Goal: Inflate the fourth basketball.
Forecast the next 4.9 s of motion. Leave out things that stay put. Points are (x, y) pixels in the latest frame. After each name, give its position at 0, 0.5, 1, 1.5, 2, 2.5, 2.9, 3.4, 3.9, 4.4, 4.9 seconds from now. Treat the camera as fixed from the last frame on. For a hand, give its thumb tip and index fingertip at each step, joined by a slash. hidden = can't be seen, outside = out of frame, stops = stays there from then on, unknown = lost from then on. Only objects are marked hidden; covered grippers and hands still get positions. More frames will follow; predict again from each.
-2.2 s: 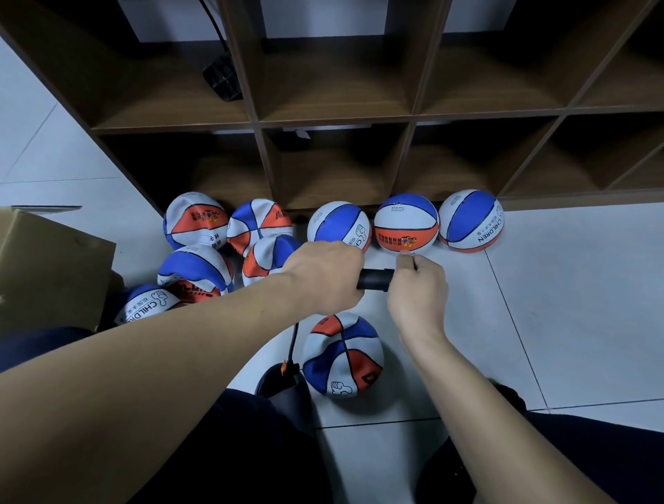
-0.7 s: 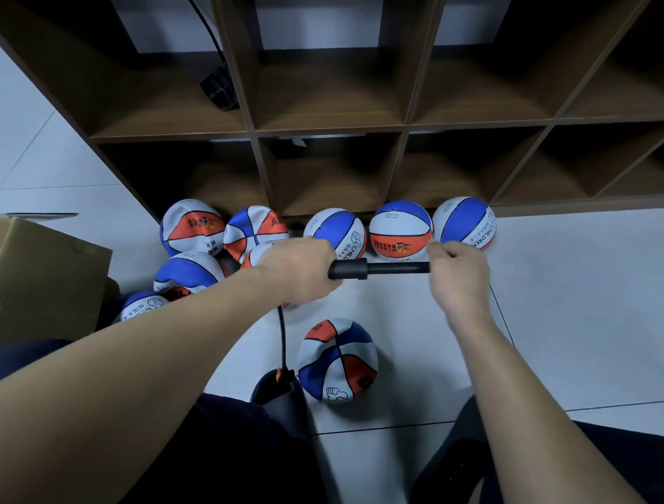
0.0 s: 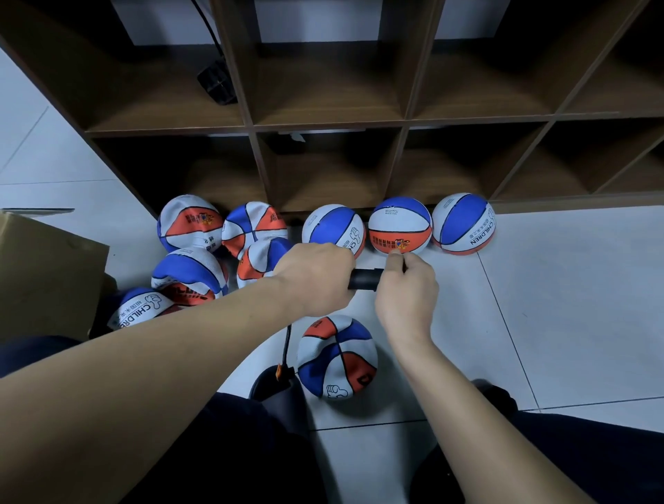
black hand pump with hose: (356, 279) (339, 269) (350, 278) (344, 269) (349, 279) (353, 277) (345, 278) (354, 282) (333, 271) (349, 282) (342, 275)
left hand: (345, 276)/(335, 281) (331, 274)/(314, 277) (341, 276)/(329, 280) (339, 270)/(322, 275) (338, 276)/(328, 280) (349, 279)/(334, 282) (342, 283)/(326, 282) (356, 284)/(336, 285) (329, 279)/(311, 277) (350, 283)/(332, 283) (341, 280)/(324, 282)
right hand: (402, 255)/(394, 280) (442, 252)/(457, 262) (403, 256)/(399, 280) (422, 246)/(428, 270) (418, 262)/(415, 284) (390, 253)/(396, 279) (438, 263)/(449, 279) (399, 259)/(394, 282) (431, 263)/(446, 273) (401, 270)/(407, 289) (397, 256)/(409, 274)

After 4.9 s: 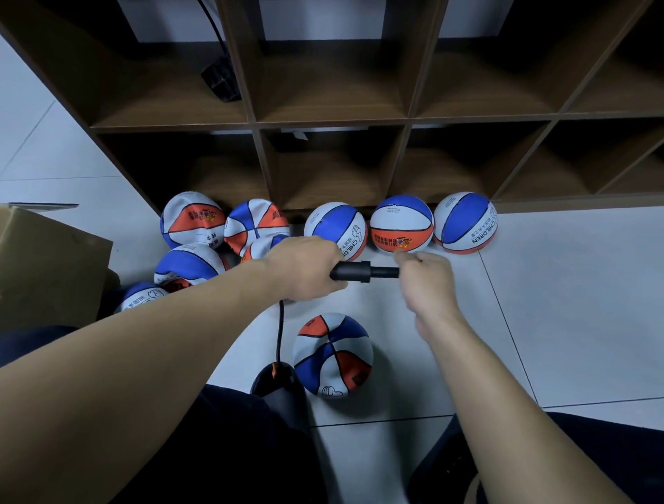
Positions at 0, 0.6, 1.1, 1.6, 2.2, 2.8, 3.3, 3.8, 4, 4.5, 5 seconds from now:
black hand pump with hose: (343, 271) (354, 271) (354, 271) (343, 270) (348, 276) (349, 272) (355, 282) (335, 268) (346, 273) (357, 277) (338, 264)
left hand: (343, 277)/(326, 278) (357, 273)/(335, 277) (353, 278)/(338, 277) (342, 272)/(323, 276) (348, 277)/(330, 278) (345, 272)/(330, 274) (353, 283)/(336, 283) (330, 273)/(314, 272) (342, 273)/(328, 274) (351, 277)/(339, 279) (336, 273)/(318, 273)
right hand: (399, 253)/(411, 271) (414, 252)/(416, 273) (397, 248)/(405, 269) (426, 252)/(428, 272) (385, 258)/(383, 278) (427, 269)/(438, 282) (393, 263)/(393, 284) (438, 260)/(447, 262) (425, 264)/(435, 279) (397, 255)/(391, 277) (442, 254)/(454, 259)

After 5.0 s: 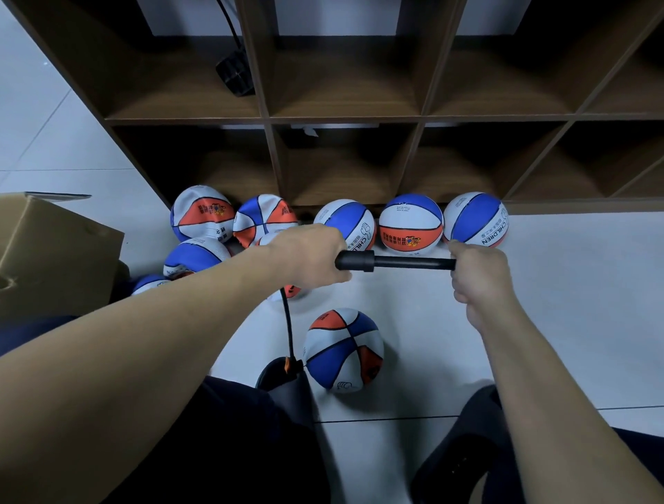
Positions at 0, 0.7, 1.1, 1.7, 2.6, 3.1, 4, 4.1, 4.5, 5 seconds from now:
black hand pump with hose: (349, 261) (365, 273) (350, 263) (363, 270) (352, 270) (365, 279) (354, 275) (359, 275) (363, 278) (348, 271)
left hand: (346, 270)/(328, 269) (362, 273)/(348, 275) (346, 269)/(330, 270) (360, 271)/(343, 274) (346, 274)/(331, 275) (364, 282)/(348, 282) (354, 279)/(338, 281) (358, 278)/(341, 280) (361, 282)/(346, 281) (346, 276)/(333, 275)
right hand: (454, 253)/(466, 259) (405, 253)/(401, 273) (438, 257)/(453, 261) (415, 251)/(417, 273) (435, 264)/(441, 282) (403, 260)/(403, 280) (424, 257)/(426, 276) (418, 252)/(417, 274) (396, 260)/(394, 281) (436, 266)/(444, 283)

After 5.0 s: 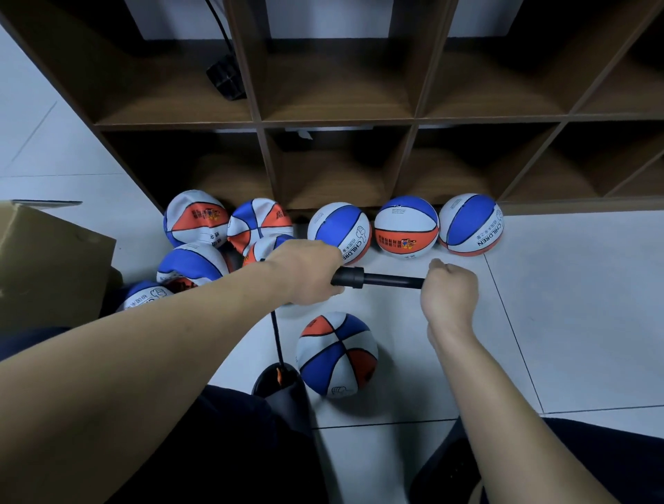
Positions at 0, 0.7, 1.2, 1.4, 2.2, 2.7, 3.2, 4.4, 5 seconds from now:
black hand pump with hose: (342, 276) (358, 283) (342, 276) (346, 273) (355, 273) (348, 276) (361, 279) (363, 279) (347, 268)
left hand: (340, 281)/(327, 280) (362, 288)/(342, 289) (343, 284)/(321, 281) (348, 278)/(325, 278) (355, 282)/(339, 280) (348, 278)/(329, 280) (363, 280)/(345, 283) (366, 280)/(347, 281) (346, 276)/(331, 276)
right hand: (431, 270)/(439, 287) (393, 260)/(386, 283) (432, 268)/(449, 276) (420, 263)/(432, 282) (407, 255)/(415, 274) (424, 262)/(432, 282) (396, 255)/(390, 277) (401, 260)/(393, 279) (449, 255)/(457, 264)

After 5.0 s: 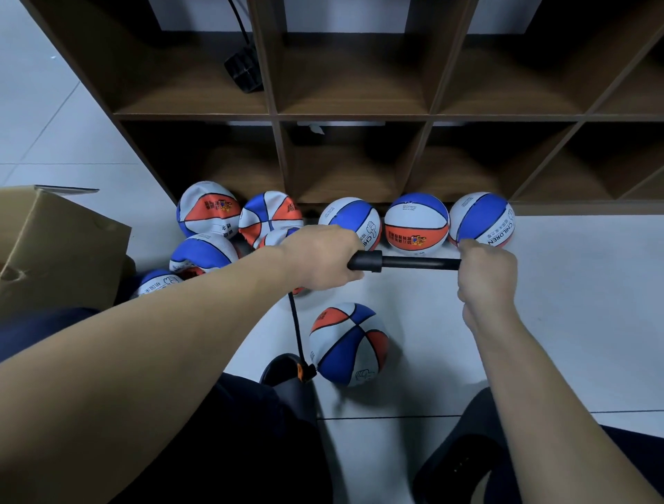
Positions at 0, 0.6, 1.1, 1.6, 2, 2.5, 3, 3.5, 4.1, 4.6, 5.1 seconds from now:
black hand pump with hose: (360, 261) (374, 271) (357, 266) (364, 273) (376, 273) (352, 263) (368, 265) (367, 269) (356, 263) (372, 268) (341, 238)
left hand: (359, 269)/(344, 268) (375, 275)/(359, 275) (356, 281)/(341, 276) (366, 282)/(348, 280) (378, 278)/(360, 279) (357, 278)/(332, 271) (371, 270)/(350, 271) (373, 280)/(352, 277) (355, 264)/(339, 265) (371, 268)/(355, 269) (338, 246)/(327, 245)
right hand: (462, 251)/(471, 260) (418, 250)/(413, 274) (435, 251)/(454, 269) (428, 257)/(440, 278) (408, 250)/(400, 271) (448, 250)/(459, 270) (429, 247)/(428, 270) (403, 246)/(406, 273) (437, 257)/(440, 276) (401, 247)/(399, 270) (366, 334)/(339, 316)

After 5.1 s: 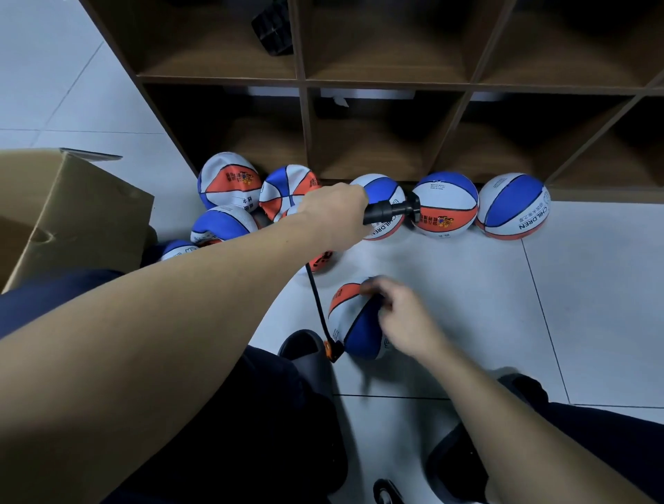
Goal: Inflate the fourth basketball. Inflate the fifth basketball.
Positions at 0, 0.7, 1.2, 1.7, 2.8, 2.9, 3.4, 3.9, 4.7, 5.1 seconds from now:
black hand pump with hose: (369, 213) (356, 254) (377, 261) (374, 260) (525, 154) (536, 151) (514, 164) (473, 152) (218, 160) (235, 173)
blue, white and orange basketball: (365, 320) (391, 288) (395, 282) (396, 277) (565, 272) (595, 254) (596, 197) (598, 191) (547, 187) hidden
deflated blue, white and orange basketball: (306, 235) (306, 235) (306, 235) (306, 235) (306, 235) (306, 235) (306, 235) (306, 235) (299, 222) (284, 237)
left hand: (366, 222)/(354, 220) (368, 270)/(354, 269) (390, 278)/(368, 277) (379, 269)/(366, 272) (531, 184)/(511, 177) (542, 181)/(522, 173) (528, 182)/(514, 182) (485, 171)/(476, 171) (230, 187)/(221, 184) (240, 194)/(232, 188)
right hand: (389, 313)/(362, 294) (372, 310)/(401, 254) (378, 295)/(402, 259) (361, 297)/(399, 250) (530, 292)/(575, 250) (558, 269)/(618, 233) (572, 199)/(631, 186) (567, 197)/(610, 182) (312, 216)/(319, 193) (294, 235)/(291, 222)

